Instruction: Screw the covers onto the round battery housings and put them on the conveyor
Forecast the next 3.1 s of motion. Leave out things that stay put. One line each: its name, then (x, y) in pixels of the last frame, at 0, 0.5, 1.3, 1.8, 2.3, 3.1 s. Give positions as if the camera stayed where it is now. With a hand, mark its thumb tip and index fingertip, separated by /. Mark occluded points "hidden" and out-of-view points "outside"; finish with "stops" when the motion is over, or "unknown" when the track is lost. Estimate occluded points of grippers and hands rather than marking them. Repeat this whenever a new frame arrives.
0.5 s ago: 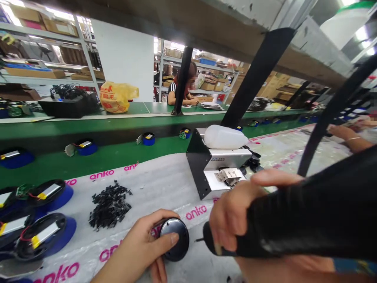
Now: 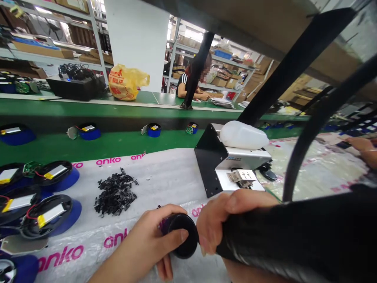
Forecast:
round blue battery housing: (175, 233) (175, 229) (174, 229) (175, 229) (172, 228) (175, 224)
round black cover: (182, 236) (182, 232) (186, 230) (188, 231) (183, 228) (188, 226)
left hand: (191, 229)/(192, 224) (191, 229)/(187, 211) (194, 265)/(189, 213) (196, 264)/(194, 217) (189, 248)/(188, 207) (195, 257)/(192, 213)

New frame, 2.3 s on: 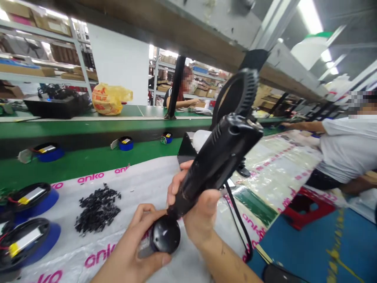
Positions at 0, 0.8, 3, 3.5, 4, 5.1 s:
round blue battery housing: (157, 237) (157, 234) outside stops
round black cover: (166, 234) (168, 233) outside stops
black electric screwdriver: (212, 164) (228, 146) hidden hidden hidden (149, 179)
round blue battery housing: hidden hidden outside outside outside (141, 230)
left hand: (168, 250)/(167, 212) (173, 259)/(171, 217) unknown
right hand: (220, 186)/(188, 167) (244, 193)/(184, 167) unknown

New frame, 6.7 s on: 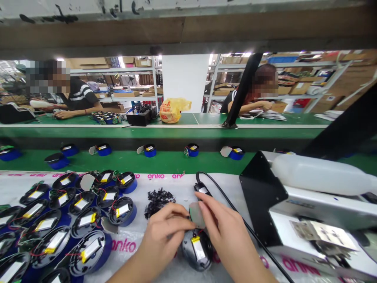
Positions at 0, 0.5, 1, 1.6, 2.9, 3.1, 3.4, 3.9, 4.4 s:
round blue battery housing: (197, 250) (198, 247) (195, 245) (195, 244) (195, 240) (195, 240) (195, 240) (192, 236) (192, 236)
small black plastic clip: (190, 218) (189, 216) (182, 210) (181, 215) (184, 211) (183, 210) hidden hidden hidden
left hand: (183, 222)/(200, 226) (187, 219)/(193, 218) (184, 212)/(183, 208) (183, 214)/(183, 210) (185, 213)/(183, 208) (185, 212)/(182, 208) (187, 224)/(182, 195) (201, 262)/(200, 214) (197, 225)/(196, 217)
right hand: (201, 204)/(191, 197) (198, 209)/(187, 206) (190, 222)/(181, 214) (192, 220)/(183, 212) (190, 222)/(182, 213) (197, 227)/(181, 205) (206, 231)/(185, 214) (205, 246)/(194, 219) (206, 253)/(194, 227)

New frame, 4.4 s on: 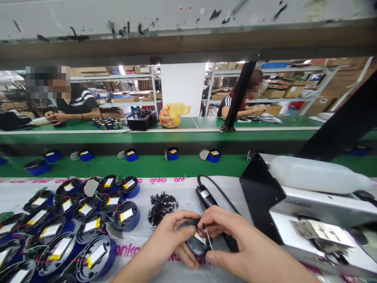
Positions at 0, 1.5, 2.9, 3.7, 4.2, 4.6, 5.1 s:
round blue battery housing: (197, 239) (199, 239) hidden (208, 250) (209, 260) (209, 259) (201, 256)
round black cover: hidden hidden outside outside (247, 273) (234, 262) (209, 258)
right hand: (212, 255)/(199, 230) (206, 239)/(191, 237) outside outside outside/(238, 263) (235, 282)/(226, 256) outside/(199, 233)

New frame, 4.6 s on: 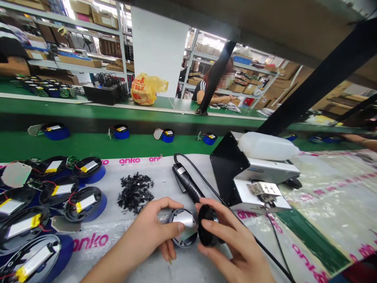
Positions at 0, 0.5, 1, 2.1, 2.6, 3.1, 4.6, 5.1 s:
black electric screwdriver: (190, 187) (190, 187) (190, 187) hidden hidden hidden outside hidden
round blue battery housing: (183, 228) (177, 227) (172, 231) (190, 229) (191, 228) (190, 227) (193, 229) (192, 239)
round black cover: (207, 226) (184, 228) (182, 231) (192, 228) (194, 227) (195, 227) (199, 229) (204, 241)
left hand: (187, 223)/(179, 207) (182, 224)/(188, 209) (171, 230)/(189, 214) (204, 223)/(190, 211) (205, 223)/(193, 210) (203, 222)/(199, 215) (203, 248)/(202, 209) (216, 282)/(208, 221)
right hand: (205, 242)/(202, 223) (189, 251)/(175, 208) (188, 248)/(173, 210) unknown

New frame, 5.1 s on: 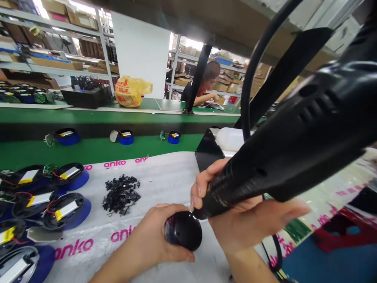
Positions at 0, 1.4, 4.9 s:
black electric screwdriver: (289, 145) (292, 156) (181, 195)
round blue battery housing: (176, 230) (173, 226) outside
round black cover: (187, 231) (184, 228) outside
left hand: (197, 265)/(191, 213) (195, 253)/(191, 211) (181, 233)/(177, 203)

